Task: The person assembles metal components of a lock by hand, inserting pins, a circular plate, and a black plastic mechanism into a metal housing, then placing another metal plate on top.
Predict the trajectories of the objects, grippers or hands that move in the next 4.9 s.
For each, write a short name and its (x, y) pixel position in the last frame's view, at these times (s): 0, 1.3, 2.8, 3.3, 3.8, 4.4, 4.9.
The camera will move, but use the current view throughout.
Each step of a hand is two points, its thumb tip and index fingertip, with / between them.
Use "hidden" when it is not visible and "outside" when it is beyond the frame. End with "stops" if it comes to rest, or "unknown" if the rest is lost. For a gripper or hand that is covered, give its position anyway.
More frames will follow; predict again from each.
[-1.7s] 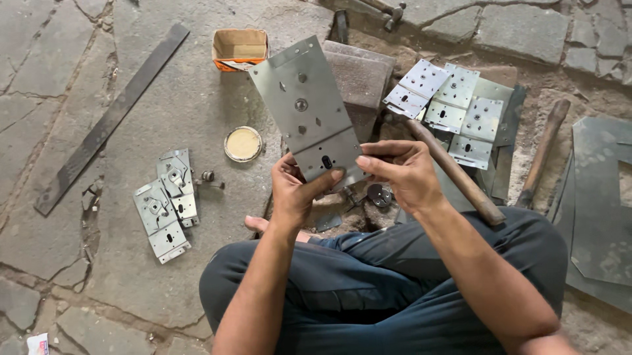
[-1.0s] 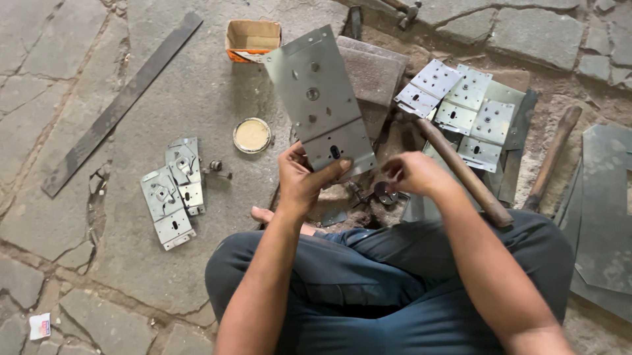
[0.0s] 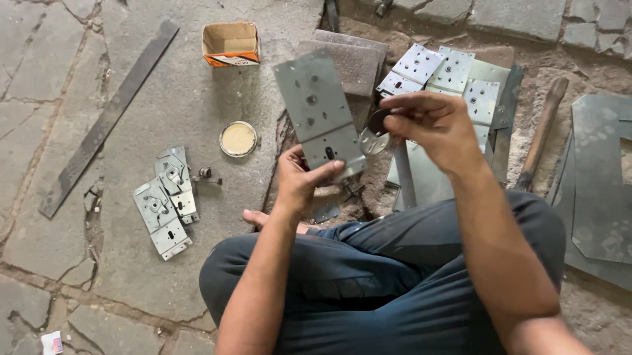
rectangular steel lock plate with keyhole: (318, 116) (333, 118) (334, 117) (333, 118) (329, 116) (323, 115) (324, 113)
round dark and silver keyhole disc: (376, 131) (345, 150) (341, 153) (340, 154) (334, 152) stops
left hand: (339, 165)/(332, 148) (355, 174)/(349, 155) (355, 177)/(349, 156) (354, 177)/(349, 156) (350, 173)/(345, 155) (347, 172)/(341, 151) (346, 172)/(342, 151)
right hand: (389, 123)/(387, 106) (350, 157)/(337, 133) (348, 157)/(337, 134) (347, 158)/(336, 134) (343, 157)/(333, 133) (365, 155)/(364, 103) (358, 159)/(355, 131)

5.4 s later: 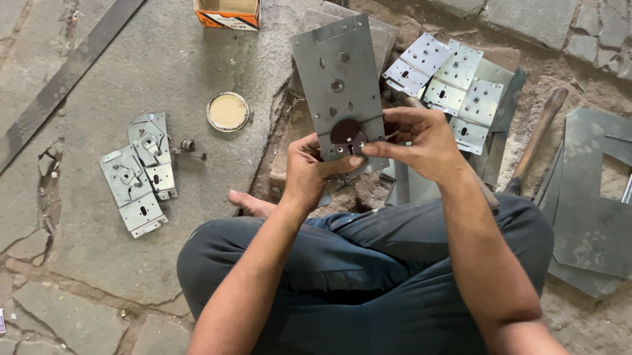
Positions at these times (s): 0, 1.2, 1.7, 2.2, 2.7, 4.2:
rectangular steel lock plate with keyhole: (340, 96) (327, 58) (311, 42) (291, 35) (292, 47) (331, 83)
round dark and silver keyhole disc: (348, 138) (337, 102) (326, 87) (311, 81) (309, 88) (341, 125)
small thin pin: hidden hidden (260, 117) hidden hidden (357, 132)
left hand: (357, 162)/(353, 139) (348, 133)/(342, 101) (339, 119)/(333, 92) (326, 111)/(318, 85) (327, 119)/(318, 99) (351, 147)/(346, 126)
right hand: (370, 149)/(370, 120) (273, 101)/(275, 101) (256, 96)/(261, 96) (228, 104)/(231, 99) (340, 85)/(329, 85) (367, 137)/(369, 129)

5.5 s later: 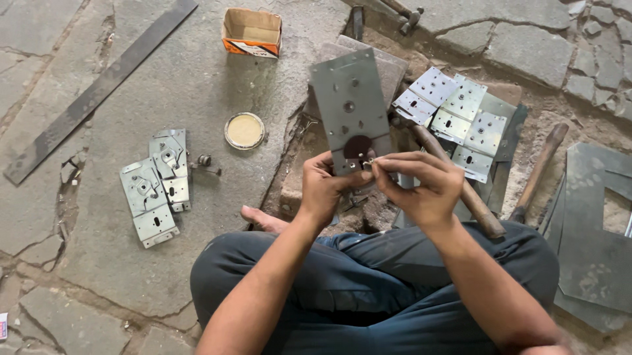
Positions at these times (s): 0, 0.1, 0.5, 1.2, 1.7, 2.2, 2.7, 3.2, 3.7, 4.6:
rectangular steel lock plate with keyhole: (352, 116) (360, 120) (363, 119) (364, 120) (324, 101) (320, 85) (327, 70) (377, 113) (371, 126) (333, 106)
round dark and silver keyhole disc: (358, 154) (365, 155) (368, 155) (368, 155) (329, 138) (316, 118) (323, 104) (380, 144) (391, 156) (387, 194)
left hand: (367, 175)/(365, 155) (369, 175)/(369, 158) (368, 176)/(369, 162) (368, 178)/(368, 162) (350, 161)/(343, 141) (342, 141)/(335, 117) (349, 130)/(341, 112) (376, 166)/(376, 151) (374, 176)/(370, 161) (353, 152)/(345, 134)
right hand: (379, 167)/(384, 163) (374, 170)/(378, 165) (369, 173)/(373, 163) (366, 175)/(370, 168) (398, 122)/(396, 121) (257, 113)/(263, 108) (367, 98)/(363, 84) (392, 130)/(384, 110) (378, 153)/(371, 139) (379, 141)/(365, 126)

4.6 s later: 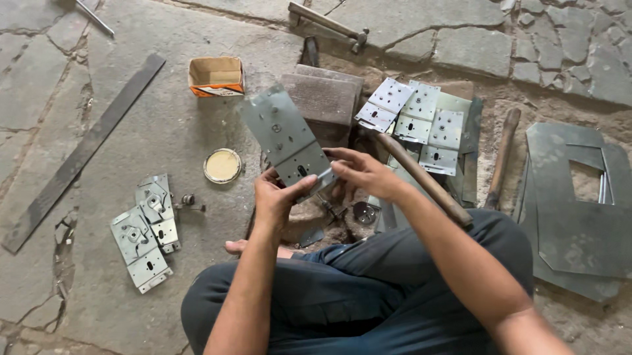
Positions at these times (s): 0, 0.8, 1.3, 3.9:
rectangular steel lock plate with keyhole: (287, 142) (291, 143) (288, 167) (223, 192)
black plastic mechanism: hidden hidden (233, 149) (257, 161)
left hand: (312, 179)/(304, 164) (264, 149)/(289, 158) (194, 144)/(221, 138) unknown
right hand: (335, 165)/(324, 153) (333, 165)/(317, 146) (314, 160)/(309, 152) (93, 213)/(71, 182)

